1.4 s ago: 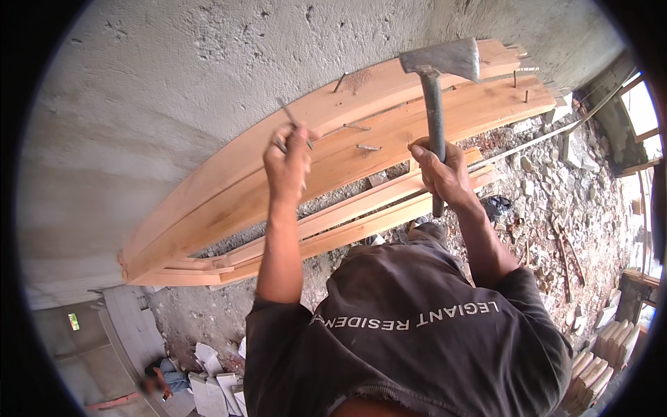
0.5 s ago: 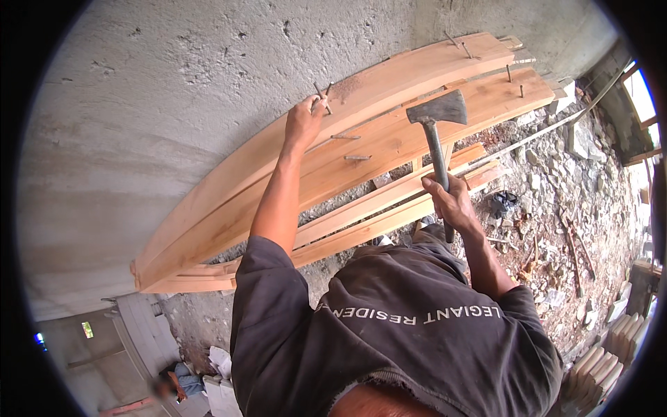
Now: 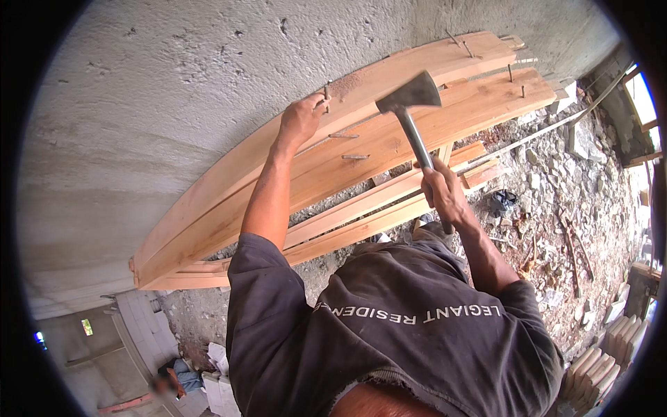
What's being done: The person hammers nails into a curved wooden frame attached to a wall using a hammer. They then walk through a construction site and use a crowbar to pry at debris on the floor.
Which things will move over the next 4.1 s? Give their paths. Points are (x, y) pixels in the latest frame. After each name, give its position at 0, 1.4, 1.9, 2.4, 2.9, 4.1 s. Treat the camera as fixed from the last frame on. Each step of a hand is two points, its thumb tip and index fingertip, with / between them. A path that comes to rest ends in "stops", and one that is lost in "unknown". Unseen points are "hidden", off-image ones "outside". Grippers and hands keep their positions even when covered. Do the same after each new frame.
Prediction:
hatchet with metal handle: (412, 130) (399, 75) (402, 56) (431, 27) (472, 10) (375, 100)
left hand: (326, 102)/(324, 98) (325, 108)/(324, 101) (292, 152)/(282, 139) (292, 152)/(283, 142) (293, 150)/(285, 142) (294, 147)/(286, 142)
right hand: (425, 169)/(419, 170) (414, 106)/(409, 111) (412, 95)/(412, 114) (445, 64)/(434, 83) (467, 40)/(448, 56) (405, 127)/(420, 140)

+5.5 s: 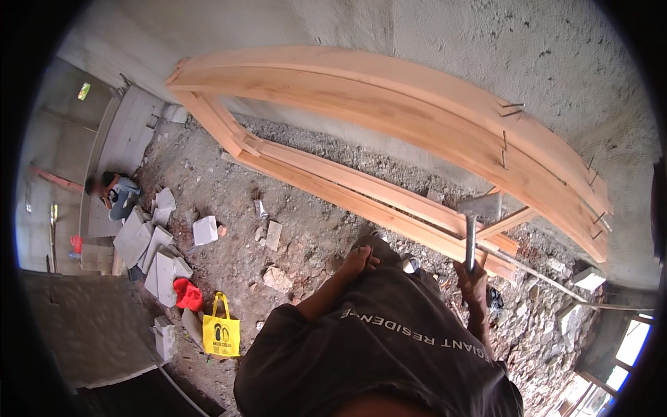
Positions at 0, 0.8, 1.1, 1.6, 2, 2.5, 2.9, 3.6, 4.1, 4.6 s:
hatchet with metal handle: (471, 229) (401, 232) (362, 238) (359, 220) (352, 187) (310, 60) (280, 51) (300, 23) (297, 49) (307, 56)
long steel nail: hidden hidden (247, 141) (287, 67) (300, 68) (301, 70) (300, 66) (302, 64) (312, 68) (292, 67)
long steel nail: hidden hidden hidden hidden hidden hidden hidden (298, 67) (320, 69) (297, 82)
left hand: (369, 247)/(373, 255) (282, 184)/(286, 191) (251, 142)/(254, 149) (284, 56)/(285, 62) (299, 60)/(299, 63) (300, 65)/(300, 65) (302, 66)/(306, 67) (296, 67)/(299, 67) (316, 71)/(317, 76) (260, 103)/(260, 113)
right hand: (456, 264)/(461, 272) (391, 260)/(400, 266) (350, 263)/(362, 270) (347, 247)/(357, 256) (338, 213)/(350, 225) (310, 93)/(319, 85) (281, 52)/(300, 46) (294, 35)/(316, 34) (291, 54)/(312, 52) (304, 61)/(316, 63)

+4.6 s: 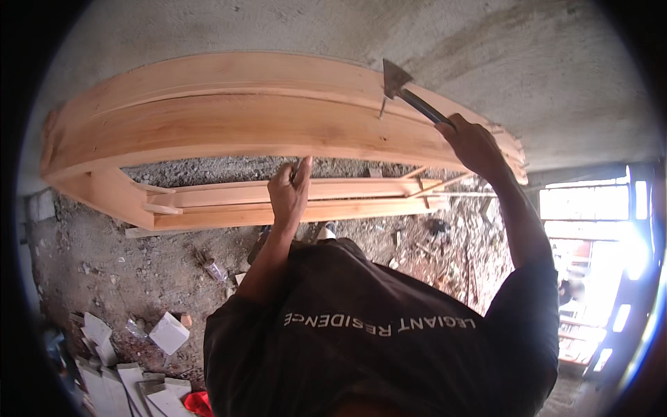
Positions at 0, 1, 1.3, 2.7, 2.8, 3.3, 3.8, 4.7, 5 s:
hatchet with metal handle: (416, 102) (422, 90) (449, 88) (413, 115) (413, 114) (421, 119) (410, 190) (439, 158) (460, 100)
long steel nail: (352, 119) (282, 157) (285, 156) (276, 158) (279, 163) (275, 159) (377, 129) (391, 126) (389, 123)
left hand: (310, 158)/(305, 172) (302, 144)/(296, 143) (303, 146)/(299, 145) (294, 149)/(293, 149) (294, 150)/(291, 150) (291, 151)/(291, 154) (382, 112)/(378, 110) (384, 115)/(379, 108) (386, 117)/(381, 113)
right hand: (446, 124)/(451, 125) (446, 119)/(451, 123) (456, 125)/(459, 125) (445, 138)/(450, 144) (438, 144)/(448, 152) (440, 146)/(449, 157) (413, 217)/(410, 228) (440, 194)/(439, 196) (474, 147)/(473, 134)

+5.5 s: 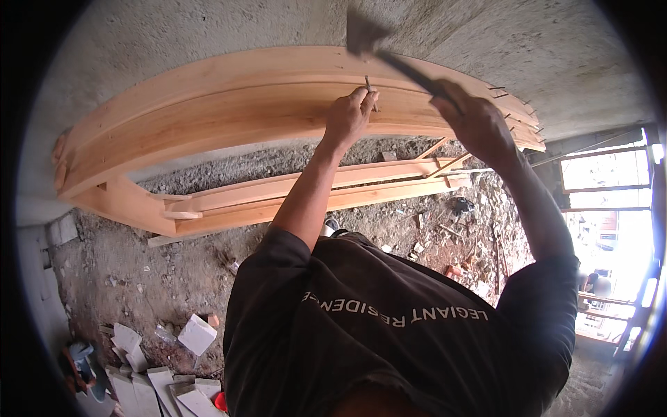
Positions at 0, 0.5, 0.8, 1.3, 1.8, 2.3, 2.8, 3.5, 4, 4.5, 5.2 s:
hatchet with metal handle: (402, 67) outside (410, 61) (440, 17) outside outside (532, 10) (399, 97) (399, 65) (420, 83) (434, 102)
left hand: (376, 95)/(371, 97) (279, 127)/(279, 132) (284, 113)/(278, 123) (288, 118)/(281, 119) (289, 115)/(280, 118) (291, 114)/(284, 116) (292, 116)/(284, 118) (290, 111)/(283, 116) (285, 114)/(280, 121) (278, 117)/(281, 130) (364, 96)/(350, 96)
right hand: (440, 103)/(443, 90) (495, 56)/(485, 50) (444, 99)/(461, 106) (463, 68)/(474, 81) (462, 66)/(470, 70) (475, 45)/(473, 47) (462, 87)/(467, 78) (437, 128)/(461, 132) (438, 106)/(461, 112) (444, 113)/(456, 128) (462, 132)/(455, 135)

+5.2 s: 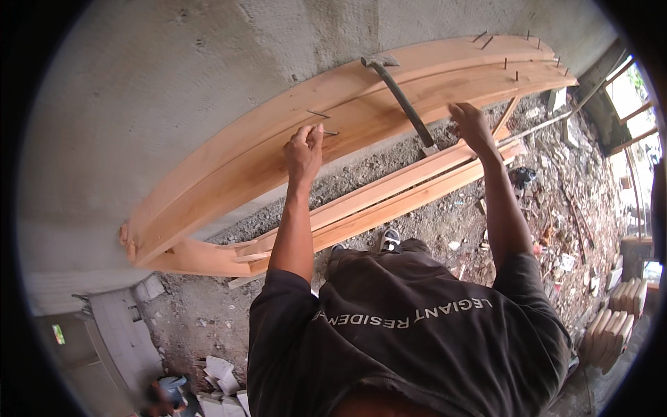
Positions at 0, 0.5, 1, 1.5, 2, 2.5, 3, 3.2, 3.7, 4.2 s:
left hand: (323, 125)/(317, 128) (322, 128)/(319, 131) (321, 131)/(314, 123) (332, 144)/(314, 127) (317, 122)/(305, 124) (310, 115)/(295, 124) stops
right hand: (452, 109)/(451, 114) (433, 297)/(434, 307) (410, 284)/(406, 288) (396, 321)/(390, 325) (424, 337)/(418, 340) (405, 359)/(400, 362) (421, 357)/(415, 359) (424, 353)/(418, 355) (418, 355)/(412, 357) (417, 354)/(411, 355)

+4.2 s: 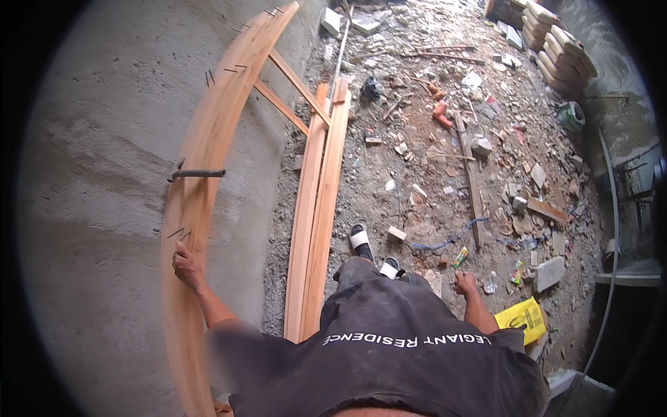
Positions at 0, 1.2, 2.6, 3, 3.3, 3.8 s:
left hand: (179, 243)/(184, 253) (336, 275)/(333, 280) (327, 198)/(324, 205) (329, 199)/(326, 207) (329, 209)/(327, 217) (398, 153)/(390, 160)
right hand: (456, 272)/(456, 278) (462, 273)/(462, 279) (448, 228)/(446, 237) (446, 215)/(444, 223) (453, 206)/(452, 215) (503, 191)/(500, 199)

